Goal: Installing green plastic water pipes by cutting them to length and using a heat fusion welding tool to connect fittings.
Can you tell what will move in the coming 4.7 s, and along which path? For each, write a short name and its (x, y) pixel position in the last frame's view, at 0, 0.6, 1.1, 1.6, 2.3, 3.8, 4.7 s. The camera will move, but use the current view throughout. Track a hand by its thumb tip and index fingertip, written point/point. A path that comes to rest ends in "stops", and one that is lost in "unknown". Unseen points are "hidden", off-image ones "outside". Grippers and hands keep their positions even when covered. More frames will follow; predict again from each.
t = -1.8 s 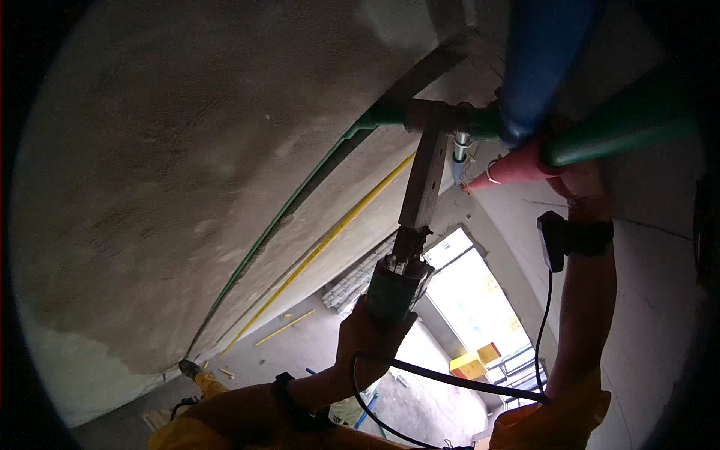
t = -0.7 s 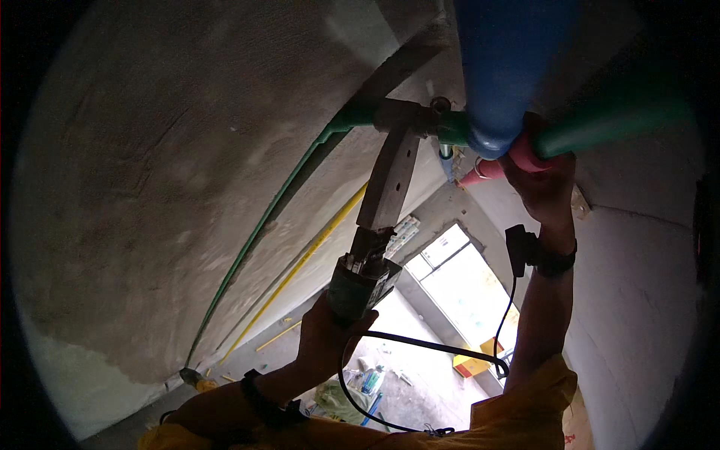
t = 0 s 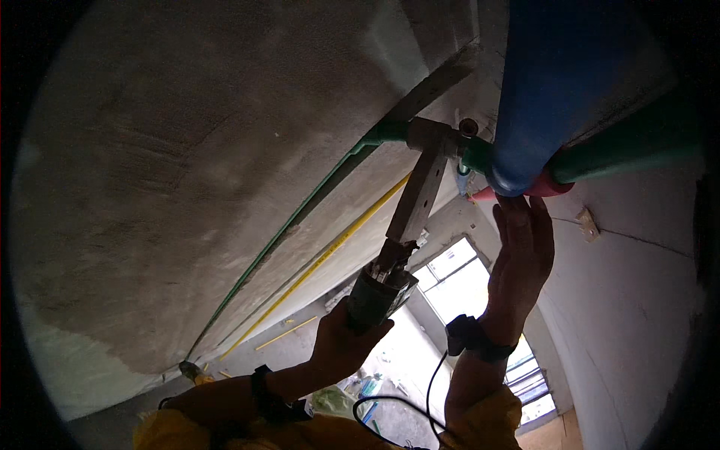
heat fusion welding tool: (395, 254) (396, 256) (406, 260) (397, 259) (395, 272) stops
left hand: (389, 324)/(371, 307) (390, 319)/(370, 305) (407, 341)/(389, 351) (395, 336)/(378, 342) (399, 344)/(383, 353) (392, 336)/(375, 345) (392, 349)/(371, 348)
right hand: (495, 209)/(519, 187) (473, 197)/(494, 170) (519, 188)/(505, 159) (522, 190)/(512, 151) (515, 176)/(495, 151) (511, 184)/(496, 145) (506, 176)/(495, 146)

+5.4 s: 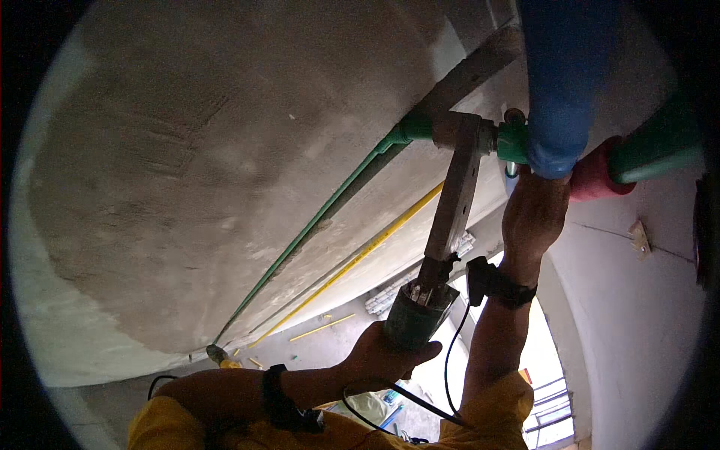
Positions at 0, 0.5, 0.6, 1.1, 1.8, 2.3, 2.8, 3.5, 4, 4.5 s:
heat fusion welding tool: (434, 271) (436, 273) (432, 274) (430, 284) (431, 287) (429, 286) (431, 282) (427, 273) stops
blue insulated pipe with green tee fitting: (550, 157) (557, 162) (553, 163) (550, 162) (552, 164) (552, 161) (551, 162) (565, 145) (551, 127) (531, 105)
left hand: (440, 346)/(417, 356) (431, 349)/(415, 358) (428, 352)/(413, 360) (425, 365)/(402, 379) (435, 356)/(408, 363) (425, 376)/(401, 376) (428, 354)/(412, 346) (305, 295)/(303, 277) (398, 160)/(389, 113) (525, 131)/(573, 72)
right hand: (526, 172)/(544, 153) (553, 168)/(542, 133) (548, 162)/(538, 132) (565, 174)/(539, 131) (570, 175)/(536, 135) (566, 174)/(539, 133) (553, 172)/(532, 138) (561, 167)/(544, 123) (496, 142)/(510, 111) (490, 186)/(473, 160)

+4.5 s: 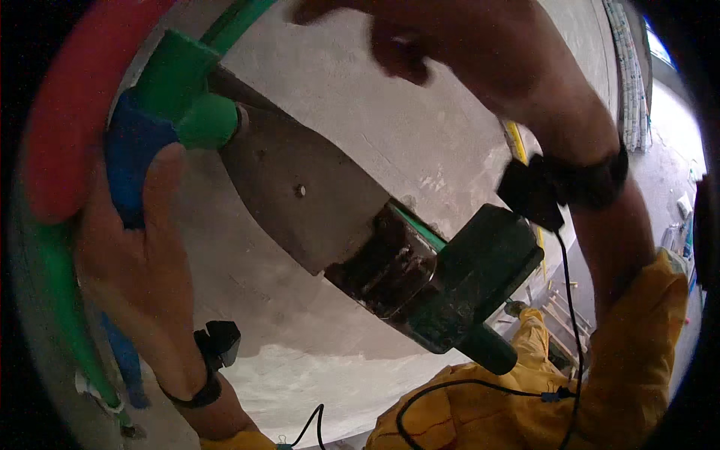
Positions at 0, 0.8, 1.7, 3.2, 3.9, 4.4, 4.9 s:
heat fusion welding tool: (377, 259) (295, 315) (229, 360) (221, 381) (234, 378) (267, 382) (249, 377)
blue insulated pipe with green tee fitting: (152, 112) (114, 194) (109, 177) (88, 185) (107, 181) (124, 195) (113, 181)
left hand: (158, 163)/(97, 146) (142, 201)/(115, 174) (133, 180)/(82, 142) (125, 178)/(77, 141) (136, 182)/(98, 131) (158, 195)/(111, 136) (156, 181)/(106, 132)
right hand: outside (429, 362)/(409, 381) (367, 428)/(324, 425) (382, 427)/(355, 431) (401, 434)/(366, 444) (403, 446)/(357, 443) (396, 423)/(365, 434)

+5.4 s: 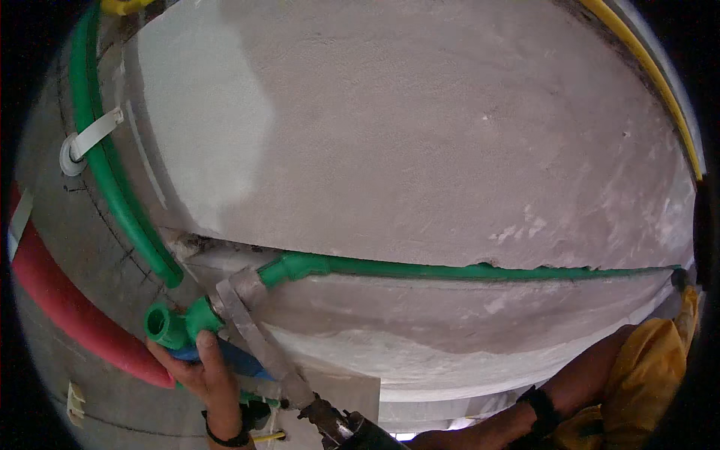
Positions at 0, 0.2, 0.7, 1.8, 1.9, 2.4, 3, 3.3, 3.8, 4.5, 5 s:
heat fusion welding tool: (323, 416) (311, 417) (303, 420) (317, 411) (316, 412) (316, 414) (317, 412) (317, 411) (338, 408) (329, 410) (314, 413)
left hand: (198, 332)/(160, 314) (192, 327)/(156, 309) (186, 324)/(149, 305) (196, 324)/(161, 303) (195, 325)/(161, 303) (192, 325)/(157, 306) (191, 324)/(157, 306) (192, 324)/(157, 304) (208, 324)/(166, 304) (205, 325)/(160, 307) (197, 324)/(157, 311)

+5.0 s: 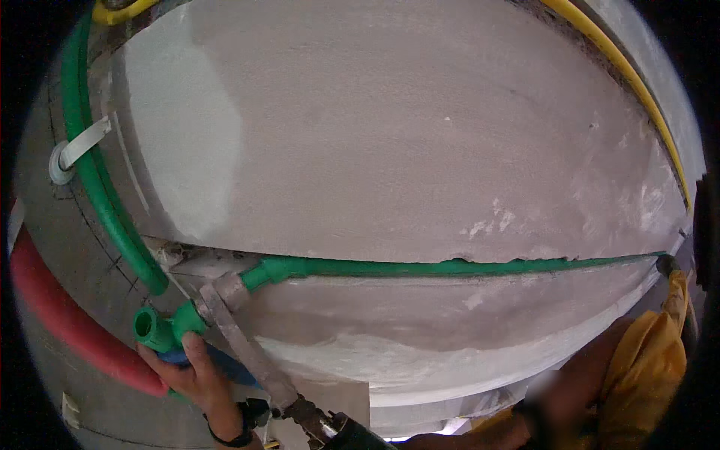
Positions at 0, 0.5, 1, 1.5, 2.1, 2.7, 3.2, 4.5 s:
heat fusion welding tool: (306, 415) (300, 416) (302, 399) (319, 398) (321, 395) (334, 380) (364, 385) hidden
blue insulated pipe with green tee fitting: (170, 346) (166, 343) (174, 330) (180, 331) (190, 311) (178, 285) (179, 286) hidden
left hand: (185, 333)/(144, 322) (175, 333)/(131, 318) (185, 319)/(136, 303) (195, 321)/(145, 307) (213, 330)/(175, 324) (204, 314)/(180, 303) (206, 318)/(176, 316) (557, 399)/(562, 392)

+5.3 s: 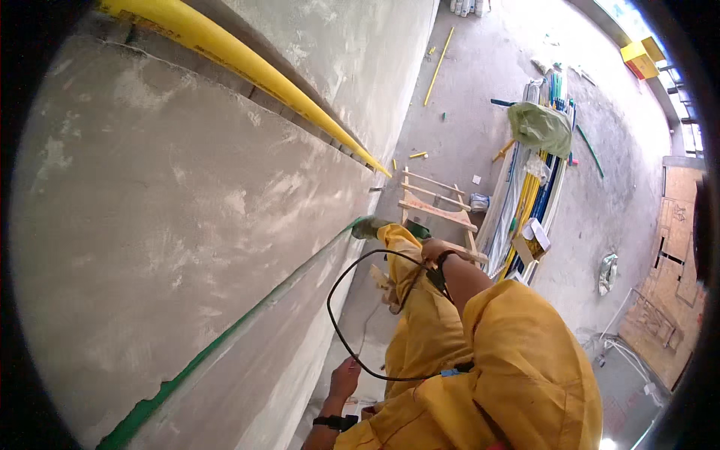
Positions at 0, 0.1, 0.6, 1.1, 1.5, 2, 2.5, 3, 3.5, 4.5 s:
heat fusion welding tool: (419, 232) (433, 224) (411, 227) hidden hidden hidden hidden hidden hidden hidden
long green pipe with angled elbow: (208, 351) (208, 351) (208, 351) (208, 351) (208, 351) (37, 311) hidden hidden hidden hidden
left hand: (359, 367)/(357, 358) (353, 363)/(350, 354) (355, 374)/(352, 364) (308, 425)/(303, 415) unknown
right hand: (423, 255)/(425, 256) (418, 251)/(421, 251) (410, 249)/(414, 248) (348, 234)/(354, 238) unknown

